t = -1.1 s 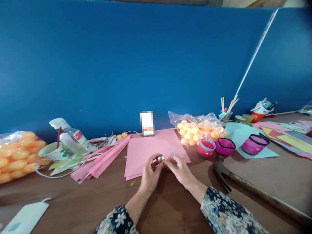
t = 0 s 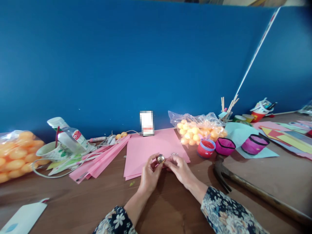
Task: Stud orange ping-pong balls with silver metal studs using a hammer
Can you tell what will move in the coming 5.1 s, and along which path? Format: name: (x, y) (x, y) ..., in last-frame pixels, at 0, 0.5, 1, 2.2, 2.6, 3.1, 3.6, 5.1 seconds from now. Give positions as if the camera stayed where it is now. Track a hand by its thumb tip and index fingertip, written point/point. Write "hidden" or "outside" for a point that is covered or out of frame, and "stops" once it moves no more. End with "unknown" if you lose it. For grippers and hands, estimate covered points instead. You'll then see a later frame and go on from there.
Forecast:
right hand: (165, 161)/(166, 164) (165, 160)/(165, 164) (165, 161)/(165, 163) (165, 161)/(166, 164) (165, 161)/(167, 165) (165, 162)/(165, 156) (165, 162)/(165, 158) (165, 167)/(162, 157)

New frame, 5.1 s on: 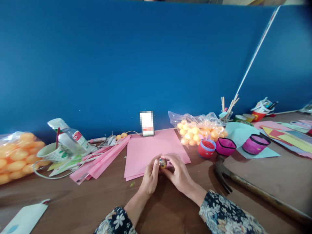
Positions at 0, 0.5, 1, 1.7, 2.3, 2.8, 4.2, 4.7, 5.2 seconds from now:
claw hammer with wooden handle: (249, 187) (249, 187) (249, 187) (249, 187) (249, 187) (256, 194) hidden (192, 183) (190, 186)
left hand: (159, 160)/(164, 156) (160, 161)/(166, 157) (158, 160)/(162, 154) (154, 159)/(160, 156) (157, 159)/(161, 157) (159, 160)/(160, 155) (162, 168)/(160, 155) (164, 169)/(163, 155) (166, 171)/(164, 156)
right hand: (165, 168)/(162, 158) (163, 169)/(163, 159) (164, 167)/(163, 156) (172, 173)/(169, 165) (222, 189)/(216, 175) (255, 190)/(250, 183) unknown

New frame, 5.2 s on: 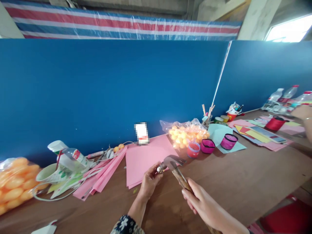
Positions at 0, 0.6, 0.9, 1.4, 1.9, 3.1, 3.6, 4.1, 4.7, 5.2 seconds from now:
orange ping-pong ball with silver studs: (160, 169) (158, 168) (158, 166) (158, 168) (154, 165) stops
left hand: (163, 174)/(160, 162) (160, 171)/(157, 160) (162, 171)/(158, 159) (161, 172)/(160, 166) (154, 168)/(152, 158) (152, 167)/(154, 162) (154, 168)/(154, 165) (153, 168)/(154, 161) (154, 168)/(154, 165) (152, 167)/(153, 160)
right hand: (186, 189)/(185, 193) (186, 190)/(185, 193) (185, 195)/(183, 190) (184, 193)/(182, 190) (183, 197)/(182, 188) unknown

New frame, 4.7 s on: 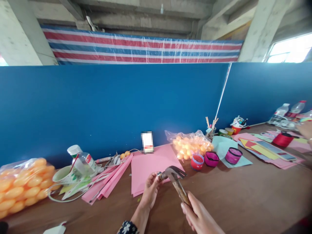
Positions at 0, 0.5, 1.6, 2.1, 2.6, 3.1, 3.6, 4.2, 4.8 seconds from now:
claw hammer with wooden handle: (182, 194) (183, 193) (181, 192) (183, 192) (185, 190) (183, 191) (180, 191) (223, 196) (231, 195)

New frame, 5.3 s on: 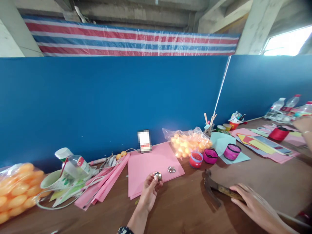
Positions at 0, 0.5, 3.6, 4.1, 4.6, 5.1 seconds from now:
claw hammer with wooden handle: (230, 192) (237, 197) stops

